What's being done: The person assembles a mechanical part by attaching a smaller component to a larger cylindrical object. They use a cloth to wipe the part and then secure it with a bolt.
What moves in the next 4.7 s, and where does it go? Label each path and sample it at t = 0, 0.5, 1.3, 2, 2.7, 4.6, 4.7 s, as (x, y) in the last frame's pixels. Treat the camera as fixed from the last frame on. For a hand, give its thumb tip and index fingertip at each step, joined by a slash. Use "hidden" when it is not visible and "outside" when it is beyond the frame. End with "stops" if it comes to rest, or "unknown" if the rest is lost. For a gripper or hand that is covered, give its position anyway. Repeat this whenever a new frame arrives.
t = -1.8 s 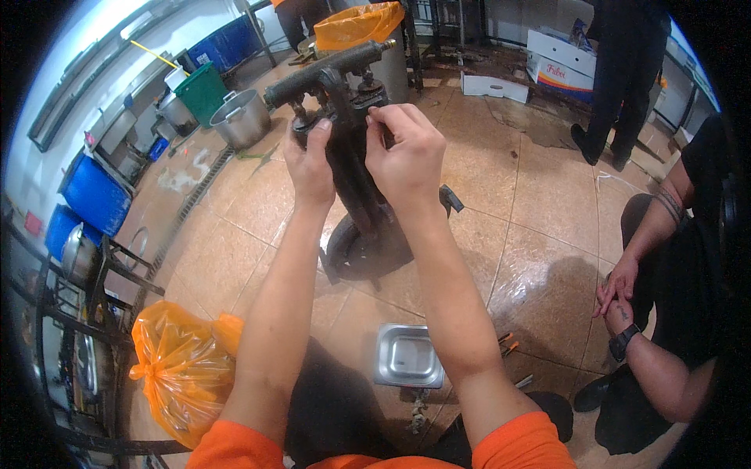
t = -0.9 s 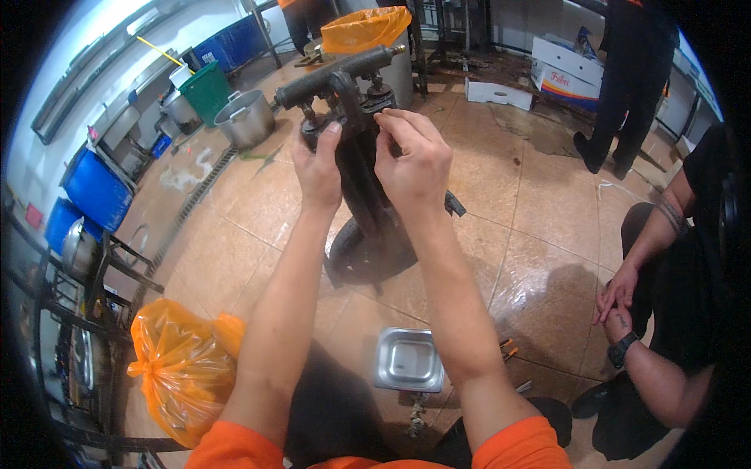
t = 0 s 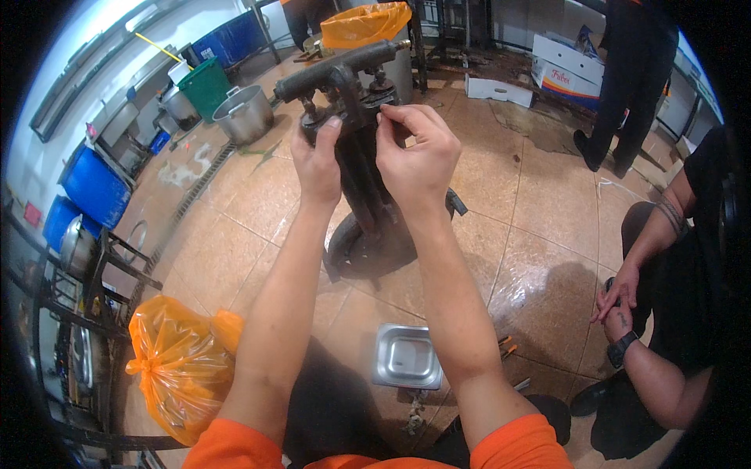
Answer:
right hand: (385, 119)/(388, 108) (390, 124)/(389, 110) (381, 112)/(393, 128) (397, 116)/(396, 113) (381, 110)/(395, 119) (386, 363)/(387, 364) (389, 365)/(390, 364)

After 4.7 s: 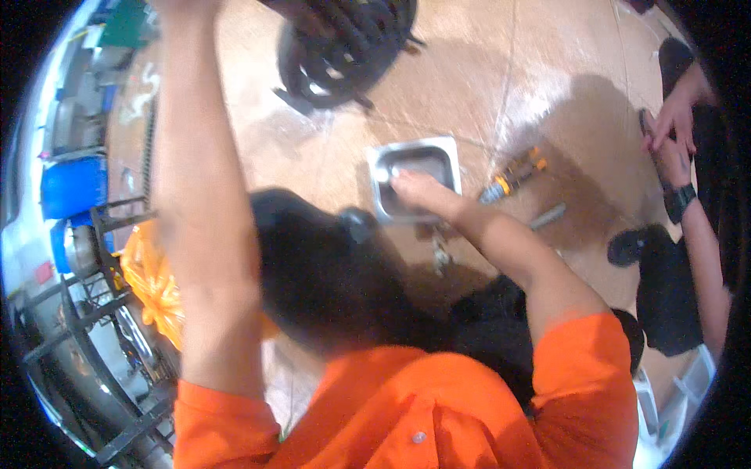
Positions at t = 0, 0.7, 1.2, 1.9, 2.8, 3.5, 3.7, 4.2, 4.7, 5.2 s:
right hand: (400, 196)/(402, 195) outside outside outside outside outside outside outside outside outside

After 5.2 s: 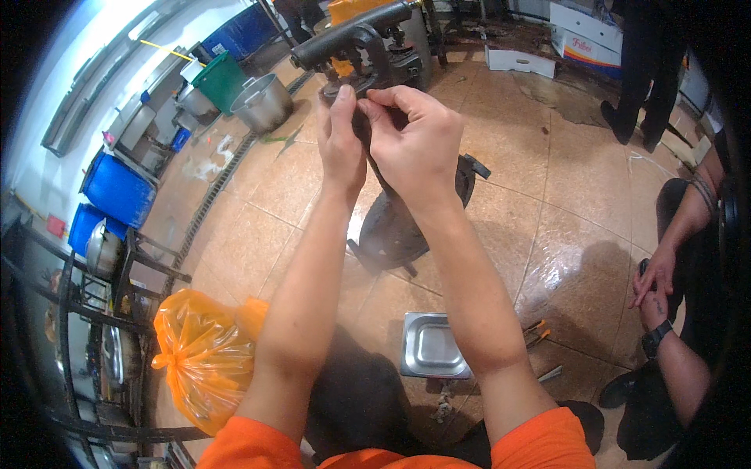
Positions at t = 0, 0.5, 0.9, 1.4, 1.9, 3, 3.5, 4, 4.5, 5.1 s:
right hand: (372, 103)/(374, 95) (370, 104)/(373, 98) (370, 102)/(376, 94) (362, 104)/(366, 97) (359, 103)/(365, 100) (357, 102)/(362, 106) (360, 102)/(363, 101) (363, 106)/(368, 93) (366, 102)/(374, 97) (365, 100)/(375, 107)

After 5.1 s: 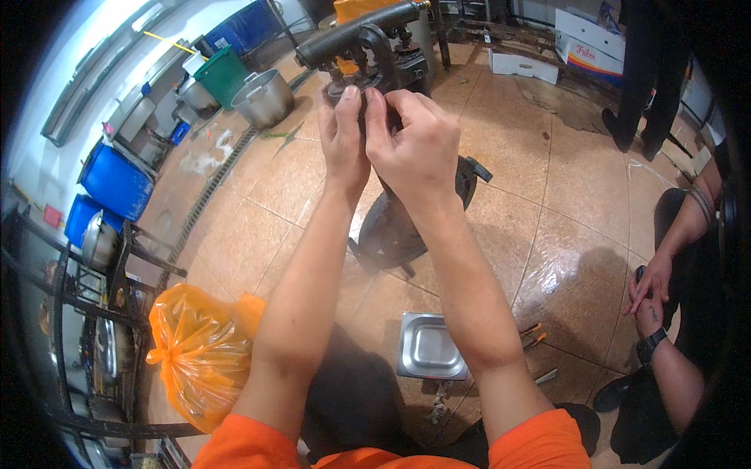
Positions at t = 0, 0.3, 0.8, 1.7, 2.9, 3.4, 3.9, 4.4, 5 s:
small dark bolt: (380, 94) (378, 93) (384, 91) (362, 102) (367, 98) (365, 92) (367, 98) (366, 98) (375, 95)
right hand: (375, 98)/(385, 106) (372, 95)/(383, 108) (377, 90)/(386, 104) (372, 115)/(371, 96) (370, 105)/(375, 101) (376, 99)/(378, 90) (372, 108)/(374, 95) (367, 106)/(372, 104) (364, 98)/(376, 113)

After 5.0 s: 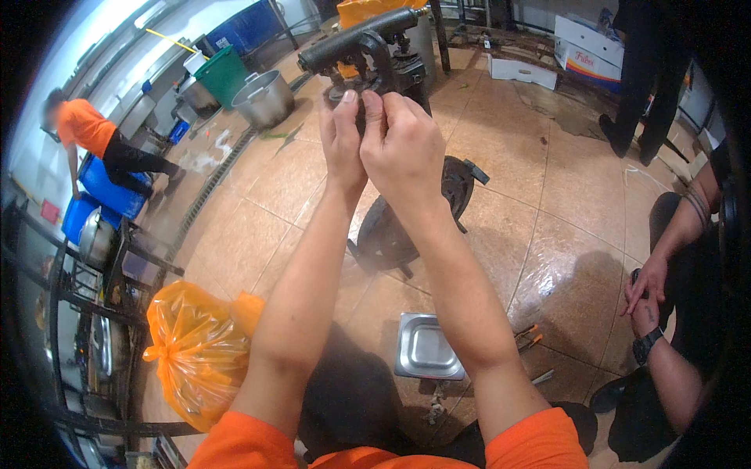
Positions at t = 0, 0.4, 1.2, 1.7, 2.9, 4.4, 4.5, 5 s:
black cast-iron gas burner assembly: (385, 147) (385, 145) (366, 142) (376, 140) (380, 141) (374, 143) (375, 142) (381, 140)
small dark bolt: (380, 97) (383, 106) (389, 124) (378, 111) (419, 145) (361, 108) stops
left hand: (345, 91)/(358, 95) (344, 92)/(350, 83) (323, 95)/(335, 87) (315, 89)/(331, 78) (325, 108)/(333, 94) (321, 100)/(336, 101) (321, 100)/(335, 100) (332, 97)/(341, 90)
right hand: (370, 99)/(380, 114) (372, 105)/(366, 115) (383, 133)/(390, 125) (380, 118)/(385, 116) (417, 151)/(425, 145) (368, 118)/(371, 109) (368, 117)/(371, 109) (376, 115)/(376, 104)

